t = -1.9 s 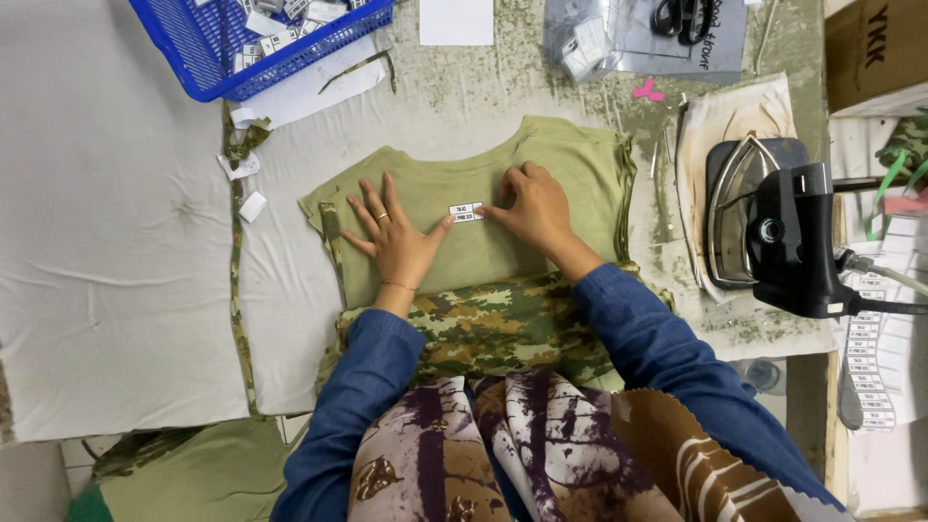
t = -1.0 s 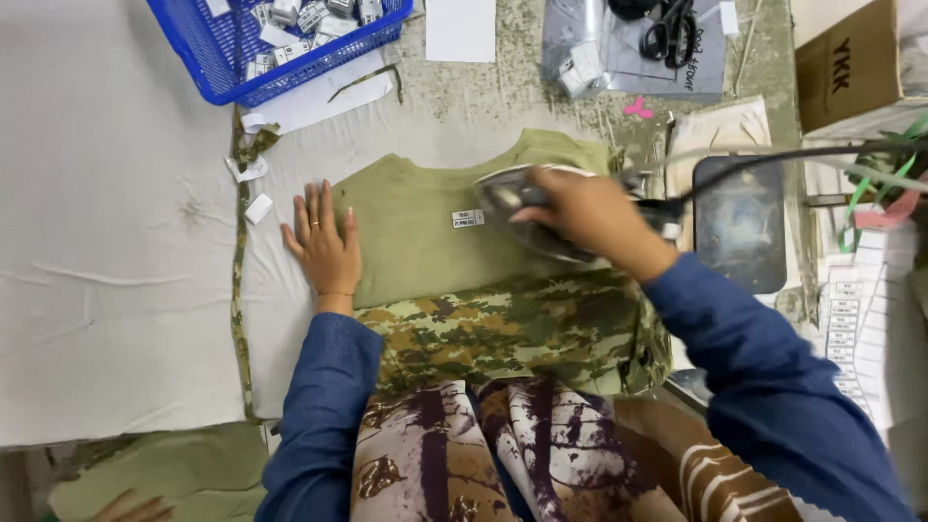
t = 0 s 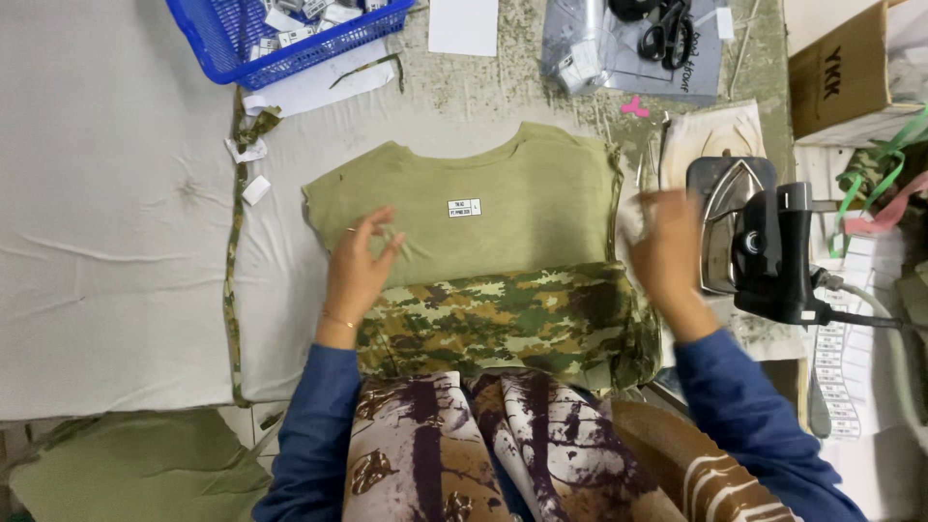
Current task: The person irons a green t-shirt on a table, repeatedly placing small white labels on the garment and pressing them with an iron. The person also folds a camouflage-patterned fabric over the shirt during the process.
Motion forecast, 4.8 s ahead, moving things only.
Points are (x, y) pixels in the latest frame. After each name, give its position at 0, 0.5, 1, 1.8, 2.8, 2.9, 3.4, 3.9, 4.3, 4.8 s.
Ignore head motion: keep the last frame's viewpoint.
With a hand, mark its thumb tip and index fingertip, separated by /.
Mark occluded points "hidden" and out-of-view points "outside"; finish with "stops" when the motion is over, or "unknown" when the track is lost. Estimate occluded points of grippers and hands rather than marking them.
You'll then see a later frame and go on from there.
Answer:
green and camouflage shirt panel: (490, 319) (482, 311) (493, 312) (484, 290) (467, 221) (463, 217) (462, 216) (462, 216) (465, 220) (467, 222)
green and camouflage shirt panel: hidden hidden hidden hidden (501, 301) (501, 299) (500, 294) (490, 316) stops
left hand: (403, 238)/(392, 211) (458, 316)/(453, 287) (490, 313)/(482, 306) (376, 289)/(385, 272) (383, 169)/(369, 169) (378, 165)/(365, 163) (461, 281)/(457, 274) (468, 268)/(467, 256) (405, 193)/(375, 162) (418, 204)/(391, 169)
right hand: (624, 221)/(642, 195) (507, 315)/(509, 298) (534, 283)/(532, 284) (597, 246)/(570, 233) (576, 149)/(569, 143) (569, 144)/(559, 138) (574, 213)/(574, 204) (553, 166)/(544, 152) (551, 121)/(554, 116) (619, 45)/(609, 49)

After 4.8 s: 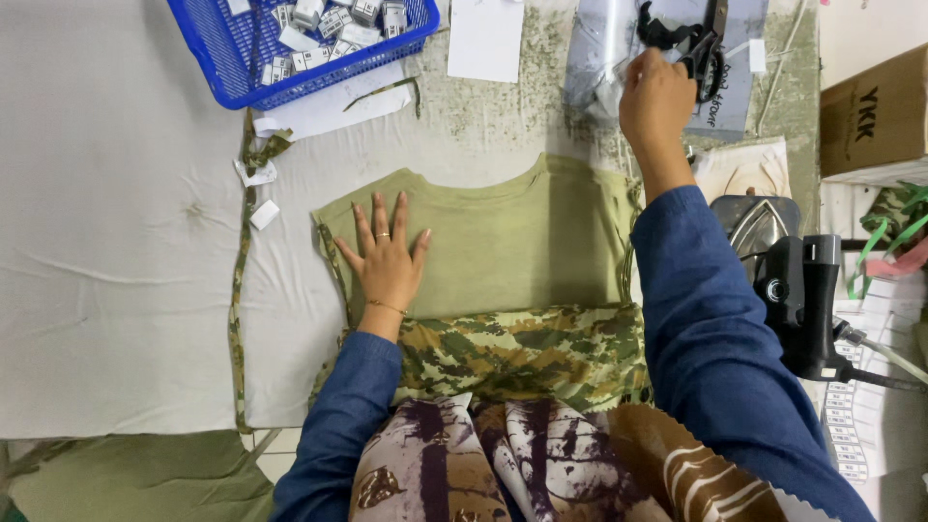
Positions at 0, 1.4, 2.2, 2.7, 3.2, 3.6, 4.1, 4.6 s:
black steam iron: (786, 290) (786, 290) (558, 253) (664, 247) (780, 291) stops
green and camouflage shirt panel: (508, 351) (508, 351) (508, 351) (508, 351) (508, 351) (488, 347) (482, 253) (483, 251)
left hand: (429, 234)/(402, 196) (464, 250)/(407, 200) (354, 238)/(329, 206) (349, 241)/(312, 212) (488, 306)/(486, 280) (438, 335)/(443, 314) (397, 210)/(384, 209) (403, 208)/(369, 171)
right hand: (645, 76)/(634, 79) (494, 241)/(522, 233) (509, 259)/(520, 232) (649, 200)/(674, 195) (518, 366)/(524, 330) (535, 365)/(534, 330) (556, 216)/(573, 204) (564, 215)/(573, 184)

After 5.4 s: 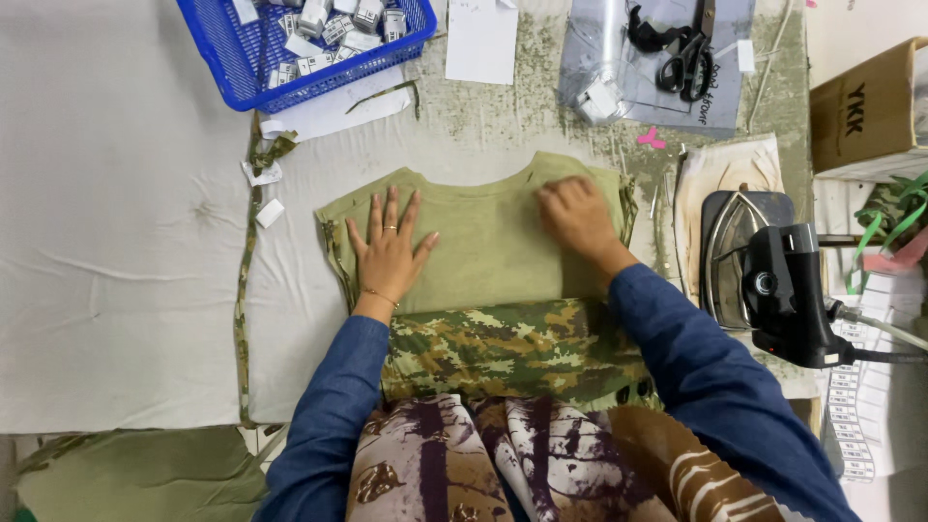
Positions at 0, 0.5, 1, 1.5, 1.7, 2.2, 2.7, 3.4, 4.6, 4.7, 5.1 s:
black steam iron: (777, 284) (777, 284) (777, 284) (777, 284) (777, 284) (777, 284) (777, 284) (777, 284) (648, 249) (552, 239) (567, 236)
small white printed label: hidden hidden (518, 187) (456, 250) (466, 241) (450, 222) (470, 232) stops
left hand: (436, 235)/(417, 195) (434, 233)/(410, 192) (465, 226)/(451, 197) (455, 236)/(438, 216) (459, 236)/(441, 218) (460, 240)/(449, 217) (466, 235)/(467, 221) (459, 245)/(409, 201) (361, 234)/(334, 205) (350, 236)/(325, 207) (339, 236)/(311, 210)
right hand: (538, 203)/(539, 192) (614, 81)/(613, 110) (539, 178)/(533, 179) (470, 259)/(473, 230) (478, 238)/(475, 231) (467, 225)/(475, 210) (473, 231)/(483, 206) (490, 238)/(515, 223) (628, 213)/(659, 200) (509, 233)/(527, 212) (523, 225)/(546, 192)

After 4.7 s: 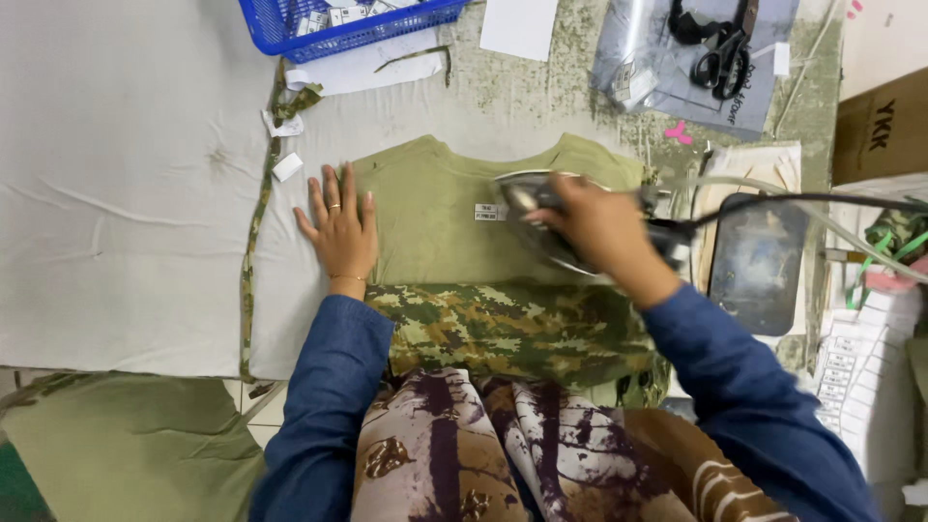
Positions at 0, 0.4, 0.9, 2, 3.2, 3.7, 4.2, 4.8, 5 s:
black steam iron: (577, 222) (590, 223) (793, 279) stops
green and camouflage shirt panel: (500, 328) (500, 328) (500, 328) (500, 321) (495, 237) (507, 227) (495, 221) stops
left hand: (369, 198)/(347, 165) (358, 197)/(332, 167) (446, 246)/(425, 213) (498, 324)/(496, 307) (415, 159)/(406, 161) (430, 187)/(408, 149) (456, 198)/(433, 154) stops
right hand: (535, 212)/(554, 193) (548, 206)/(574, 176) (780, 238)/(863, 211) (529, 313)/(532, 302) (606, 180)/(618, 168) (612, 174)/(661, 142) (640, 65)/(643, 67) (624, 80)/(624, 79) (627, 82)/(627, 82)

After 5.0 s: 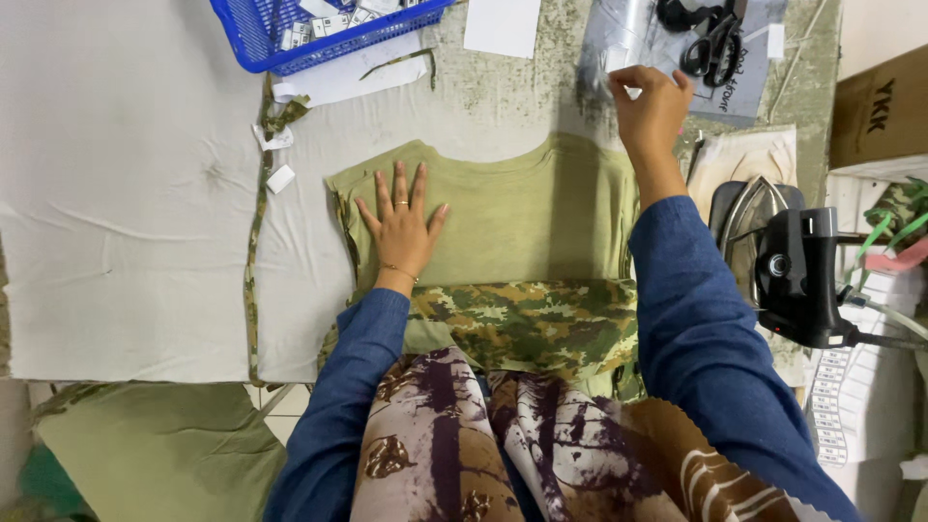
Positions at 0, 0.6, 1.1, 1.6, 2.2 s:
small white printed label: (632, 91) (501, 220) stops
left hand: (448, 208)/(422, 167) (447, 205)/(421, 165) (472, 227)/(418, 181) (476, 233)/(422, 179) (460, 221)/(422, 179)
right hand: (612, 79)/(612, 79) (498, 220)/(496, 212) (504, 229)/(528, 215) (509, 229)/(534, 213) (551, 224)/(577, 204)

